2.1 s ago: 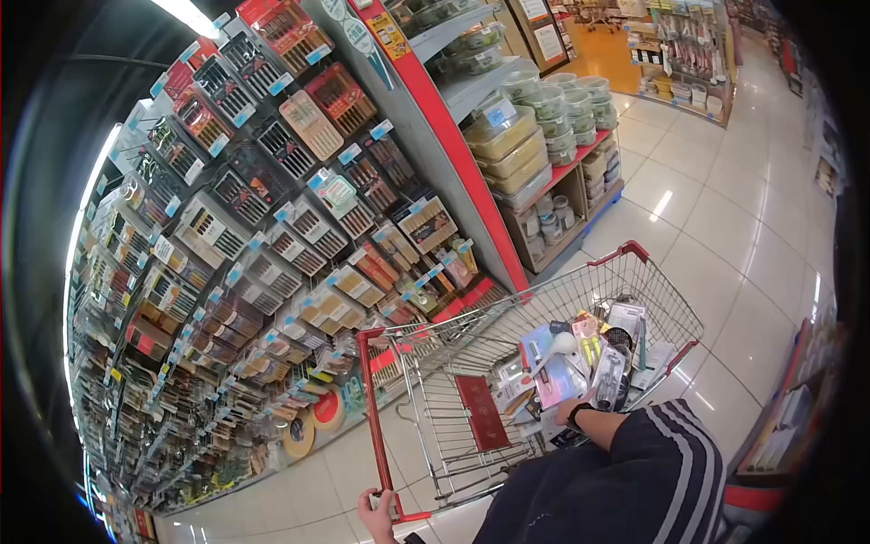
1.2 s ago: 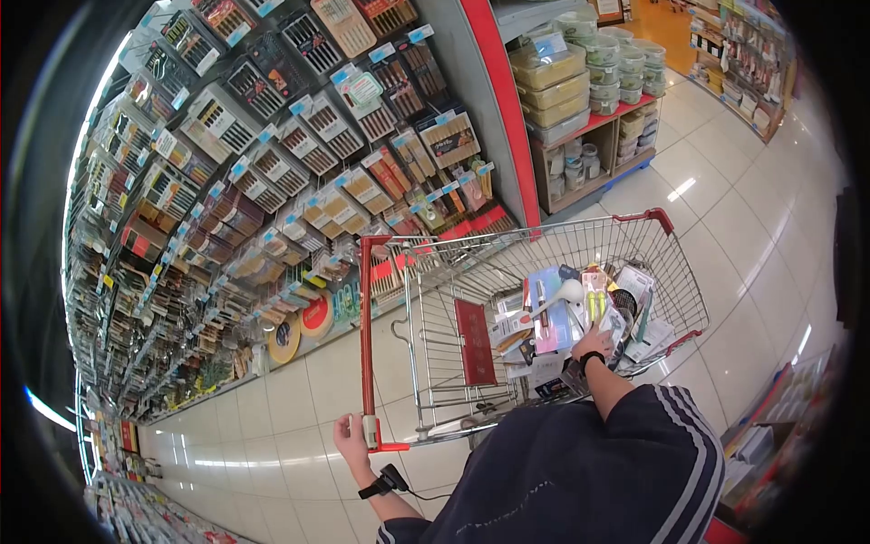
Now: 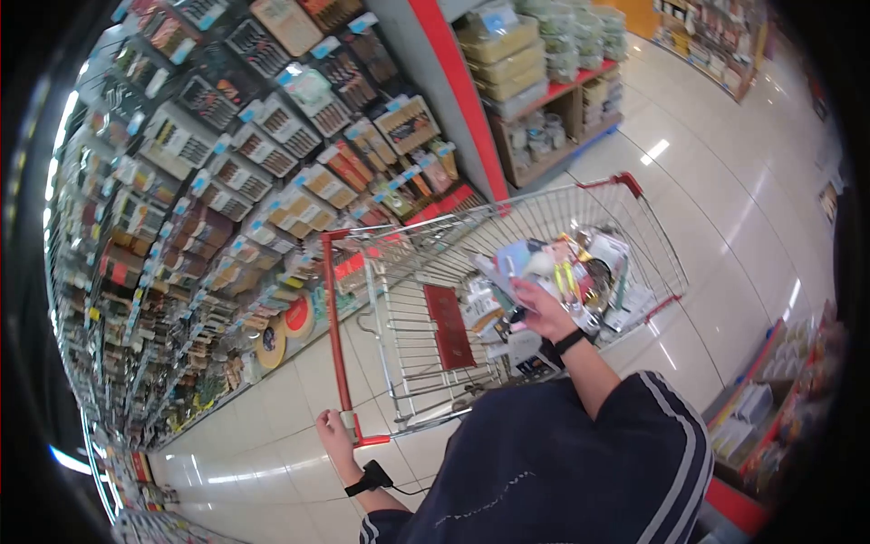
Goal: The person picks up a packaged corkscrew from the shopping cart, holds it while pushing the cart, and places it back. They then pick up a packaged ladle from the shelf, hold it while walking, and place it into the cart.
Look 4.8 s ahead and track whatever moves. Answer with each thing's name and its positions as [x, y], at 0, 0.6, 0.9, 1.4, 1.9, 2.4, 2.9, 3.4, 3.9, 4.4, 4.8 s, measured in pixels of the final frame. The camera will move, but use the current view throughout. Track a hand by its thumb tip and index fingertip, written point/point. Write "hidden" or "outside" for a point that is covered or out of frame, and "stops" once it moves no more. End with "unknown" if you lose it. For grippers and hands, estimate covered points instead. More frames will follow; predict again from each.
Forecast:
packaged corkscrew: [500, 284] [439, 361] [434, 362] [402, 402] [326, 425] [296, 462] [282, 486] [280, 497] [307, 498] [294, 498] [231, 483]
wire shopping cart with red handle: [500, 302] [493, 297] [493, 297] [493, 297] [493, 297] [469, 304] [469, 302] [444, 302] [436, 317] stops
left hand: [333, 411]/[330, 412] [403, 375]/[393, 361] [392, 383]/[399, 381] [363, 424]/[368, 423] [327, 437]/[310, 427] [294, 466]/[292, 460] [284, 492]/[284, 487] [282, 503]/[282, 498] [307, 506]/[308, 501] [293, 505]/[295, 501] [232, 488]/[234, 486]
right hand: [518, 291]/[511, 281] [472, 339]/[444, 356] [468, 343]/[441, 368] [448, 352]/[430, 374] [372, 390]/[362, 406] [330, 438]/[335, 411] [335, 410]/[336, 396] [297, 382]/[303, 368] [280, 386]/[290, 369] [287, 374]/[298, 359] [300, 371]/[315, 358]

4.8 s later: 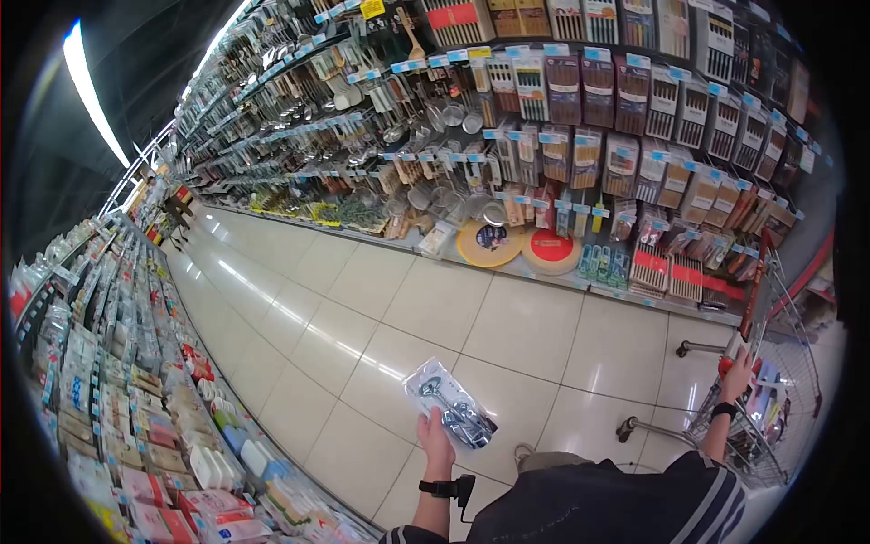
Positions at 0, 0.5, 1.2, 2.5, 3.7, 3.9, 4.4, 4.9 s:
packaged corkscrew: [450, 404] [407, 353] [315, 313] [305, 234] [273, 237] [271, 238] [248, 207] [238, 217]
wire shopping cart with red handle: [761, 381] [749, 389] [652, 427] [508, 379] [361, 326] [352, 321] [371, 338] [391, 348]
left hand: [435, 411]/[436, 407] [393, 352]/[398, 351] [306, 310]/[311, 310] [297, 232]/[302, 231] [270, 235]/[273, 238] [268, 235]/[272, 237] [243, 209]/[249, 207] [233, 217]/[238, 215]
right hand: [742, 350]/[746, 348] [707, 368]/[710, 367] [509, 435]/[539, 451] [368, 314]/[385, 318] [280, 279]/[280, 273] [274, 273]/[274, 269] [291, 281]/[289, 272] [299, 294]/[301, 292]

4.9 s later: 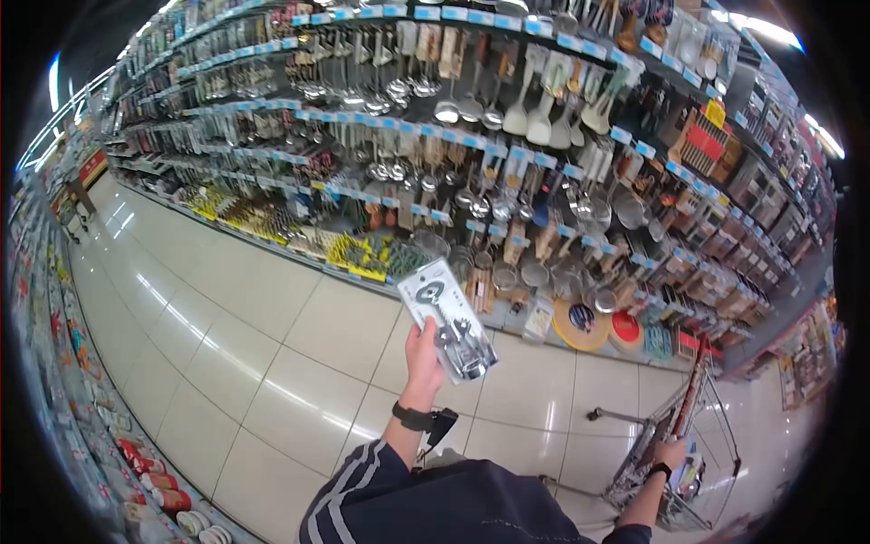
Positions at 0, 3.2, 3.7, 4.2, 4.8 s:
packaged corkscrew: [447, 321] hidden [189, 181] [167, 206] [122, 233]
wire shopping cart with red handle: [691, 449] hidden [179, 317] [148, 313] [137, 314]

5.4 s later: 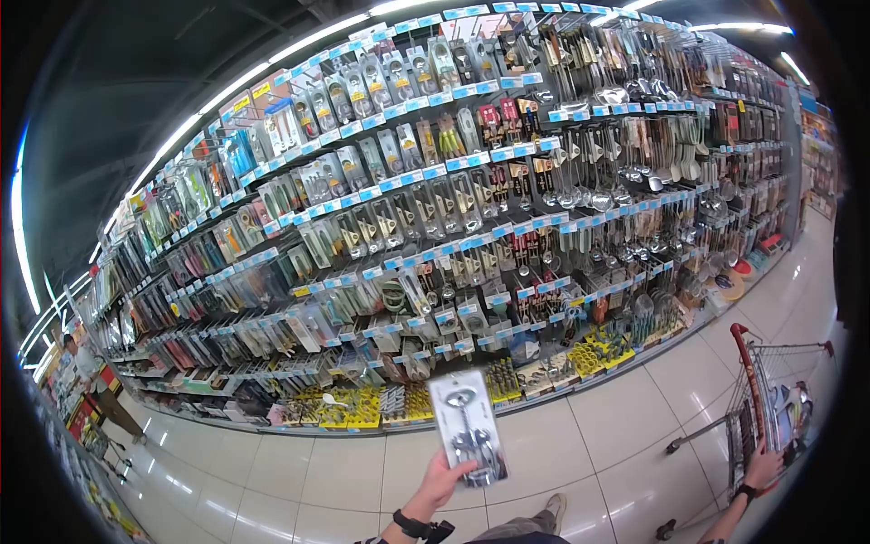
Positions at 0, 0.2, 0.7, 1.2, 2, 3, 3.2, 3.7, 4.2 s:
packaged corkscrew: [468, 427] [431, 387] [412, 312] [407, 312] [398, 307] [442, 311] [438, 314] [437, 312] [424, 320]
left hand: [474, 464]/[470, 444] [449, 427]/[438, 400] [431, 351]/[417, 322] [433, 357]/[416, 321] [423, 350]/[411, 318] [458, 346]/[443, 321] [455, 347]/[441, 324] [451, 342]/[439, 322] [440, 342]/[425, 325]
right hand: [771, 441]/[773, 459] [773, 437]/[775, 454] [771, 442]/[774, 460] [769, 450]/[771, 468] [769, 457]/[770, 474] [766, 468]/[765, 486] stops

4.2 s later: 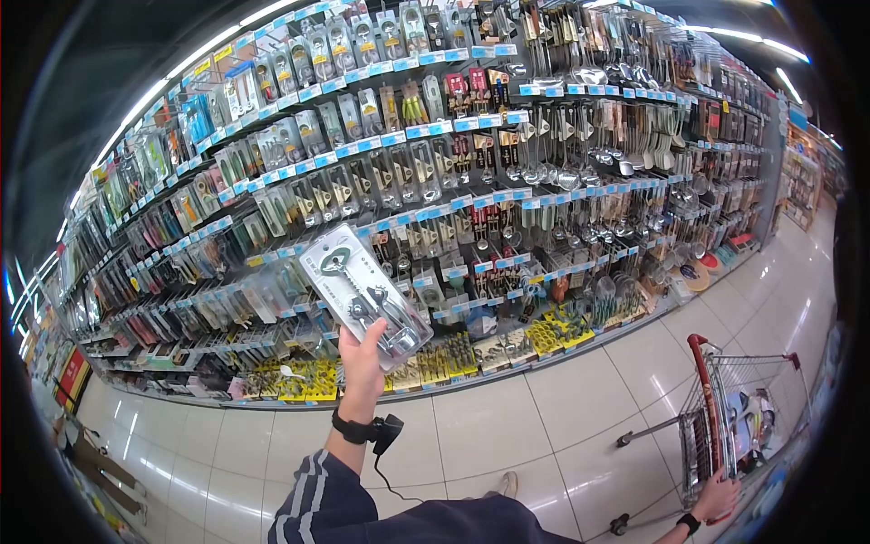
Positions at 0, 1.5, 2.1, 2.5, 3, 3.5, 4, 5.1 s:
packaged corkscrew: [366, 298] [386, 400] [379, 420] [397, 407] [448, 376] [471, 344] [449, 345] [387, 454]
wire shopping cart with red handle: [738, 419] [736, 419] [736, 417] [736, 414] [736, 403] [741, 403] [748, 401] [741, 419]
left hand: [382, 322]/[367, 304] [393, 408]/[391, 397] [382, 433]/[382, 421] [404, 422]/[401, 409] [455, 391]/[451, 380] [477, 360]/[473, 350] [457, 355]/[450, 345] [395, 468]/[390, 458]
right hand: [730, 467]/[726, 486] [731, 466]/[731, 480] [732, 458]/[733, 472] [734, 455]/[734, 468] [736, 449]/[735, 463] [744, 453]/[742, 468] [725, 441]/[746, 432] [728, 462]/[739, 461]

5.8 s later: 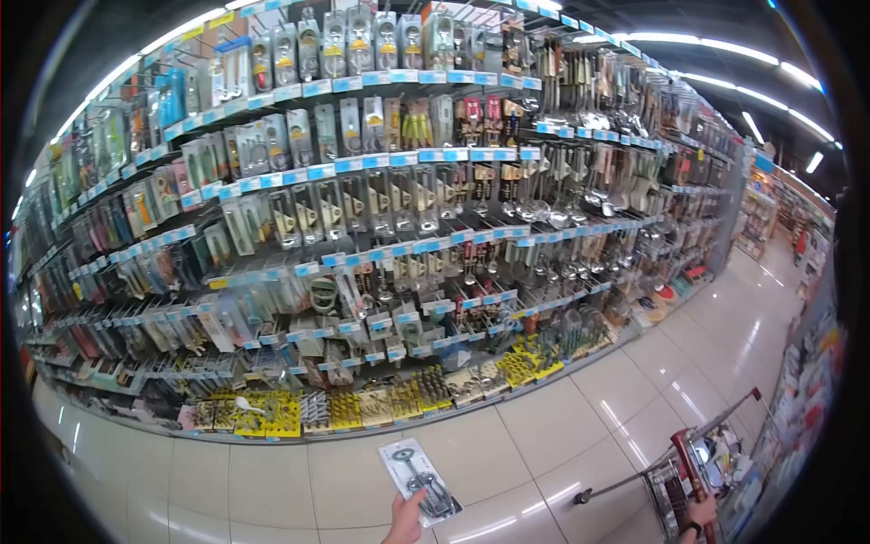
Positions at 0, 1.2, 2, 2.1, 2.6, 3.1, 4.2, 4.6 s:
packaged corkscrew: [420, 481] [403, 478] [397, 472] [404, 474] [417, 475] [417, 472] [419, 472] [428, 475]
wire shopping cart with red handle: [704, 469] [691, 504] [682, 515] [683, 515] [681, 518] [671, 525] stops
left hand: [422, 493]/[424, 484] [400, 481]/[405, 473] [394, 486]/[395, 473] [399, 487]/[401, 475] [408, 486]/[412, 475] [413, 485]/[415, 473] [419, 490]/[419, 476] [426, 492]/[427, 480]
right hand: [697, 501]/[709, 496] [678, 529]/[685, 531] outside outside outside stops

